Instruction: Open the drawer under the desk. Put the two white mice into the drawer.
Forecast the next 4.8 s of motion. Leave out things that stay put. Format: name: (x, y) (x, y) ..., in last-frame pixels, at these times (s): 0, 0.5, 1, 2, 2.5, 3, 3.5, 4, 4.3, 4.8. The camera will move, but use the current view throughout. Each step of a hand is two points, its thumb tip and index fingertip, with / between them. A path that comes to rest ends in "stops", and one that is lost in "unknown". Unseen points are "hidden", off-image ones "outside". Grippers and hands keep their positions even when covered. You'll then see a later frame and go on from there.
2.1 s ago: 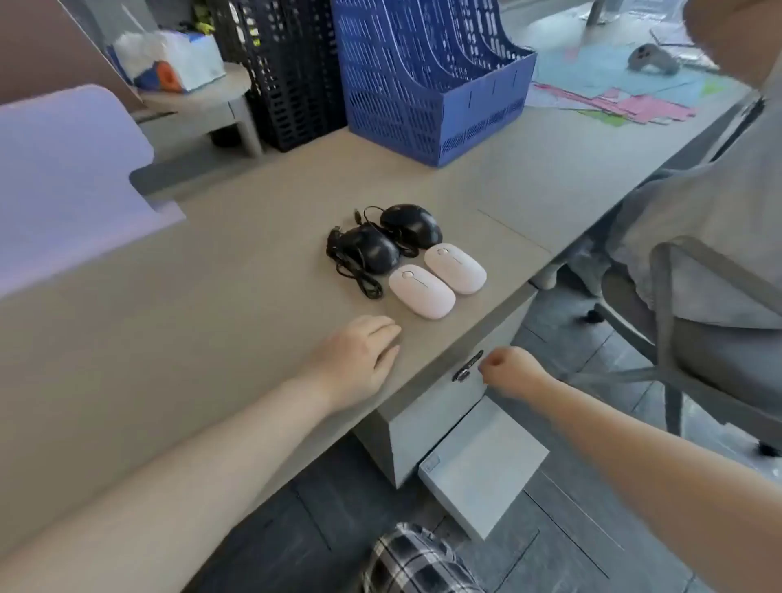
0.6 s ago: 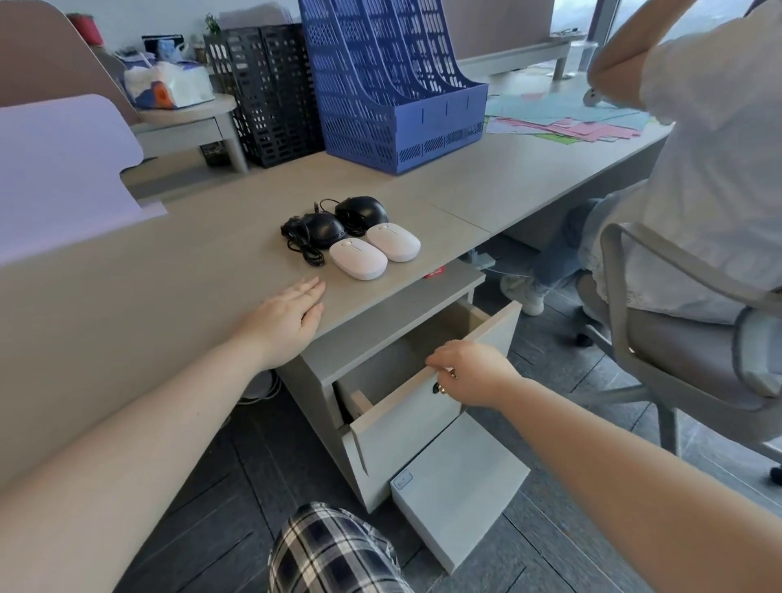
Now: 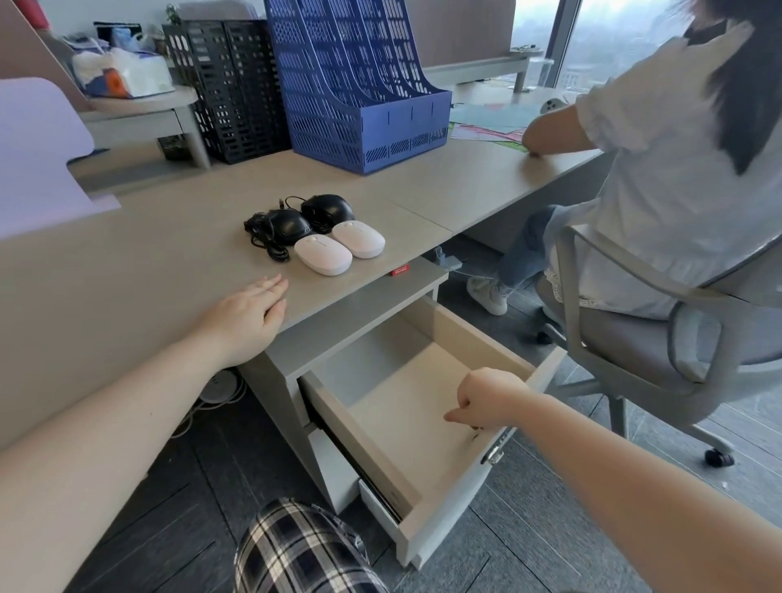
light grey desk drawer: (430, 430) (438, 432) (447, 423) stops
white wireless mouse: (323, 254) (323, 254) (323, 254) (339, 256) (413, 345) (393, 381) (388, 391) (380, 387) stops
white wireless mouse: (358, 238) (358, 238) (358, 238) (368, 236) (447, 306) (411, 354) (404, 367) stops
left hand: (280, 299)/(284, 275) (281, 300)/(285, 276) (281, 298)/(287, 279) (367, 266)/(318, 219) (446, 364)/(394, 305) (418, 393)/(375, 348) (409, 405)/(372, 353) (403, 365)/(386, 354) (389, 270)/(383, 279) (308, 226)/(265, 209)
right hand: (445, 411)/(483, 423) (470, 421)/(498, 435) (429, 396)/(452, 407) (363, 246)/(380, 216) (444, 320)/(453, 294) (410, 367)/(414, 345) (398, 378)/(409, 349) (412, 346)/(419, 348) (411, 263)/(416, 275) (328, 210)/(345, 186)

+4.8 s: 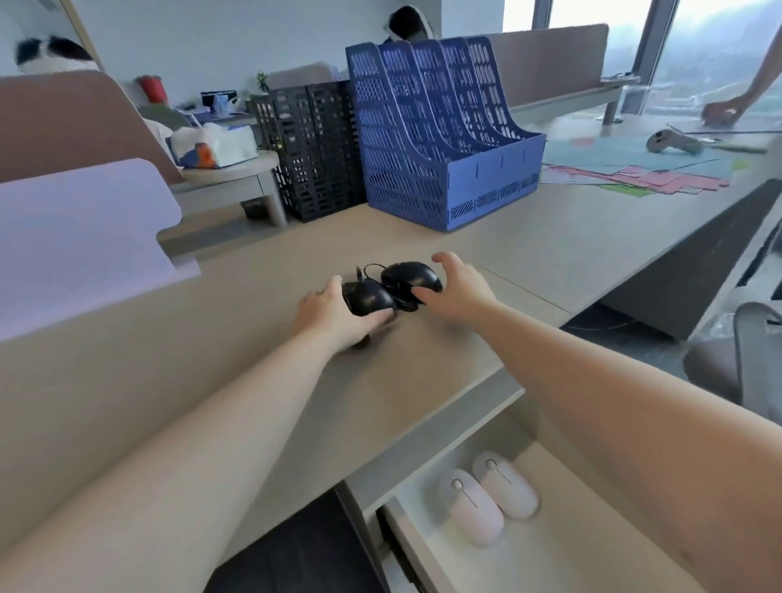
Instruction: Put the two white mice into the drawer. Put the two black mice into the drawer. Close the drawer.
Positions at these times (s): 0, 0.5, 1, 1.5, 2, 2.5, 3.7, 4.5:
light grey desk drawer: (562, 538) (562, 538) (562, 538) (562, 538) (562, 538) (562, 538) (562, 538) outside
black wired mouse: (367, 300) (375, 302) (396, 313) (409, 343) (526, 415) (601, 586) outside outside
black wired mouse: (411, 280) (410, 277) (433, 281) (439, 303) (562, 366) (614, 509) (564, 558) (590, 587)
left hand: (392, 308)/(342, 284) (405, 319)/(372, 282) (412, 334)/(397, 286) (421, 369)/(410, 314) (523, 452)/(512, 383) outside/(569, 538) outside/(529, 580) (510, 462)/(493, 451)
right hand: (414, 287)/(433, 256) (406, 289)/(425, 253) (429, 293)/(448, 260) (437, 315)/(454, 279) (555, 380)/(567, 347) (605, 526)/(612, 495) outside/(560, 529) outside/(722, 538)

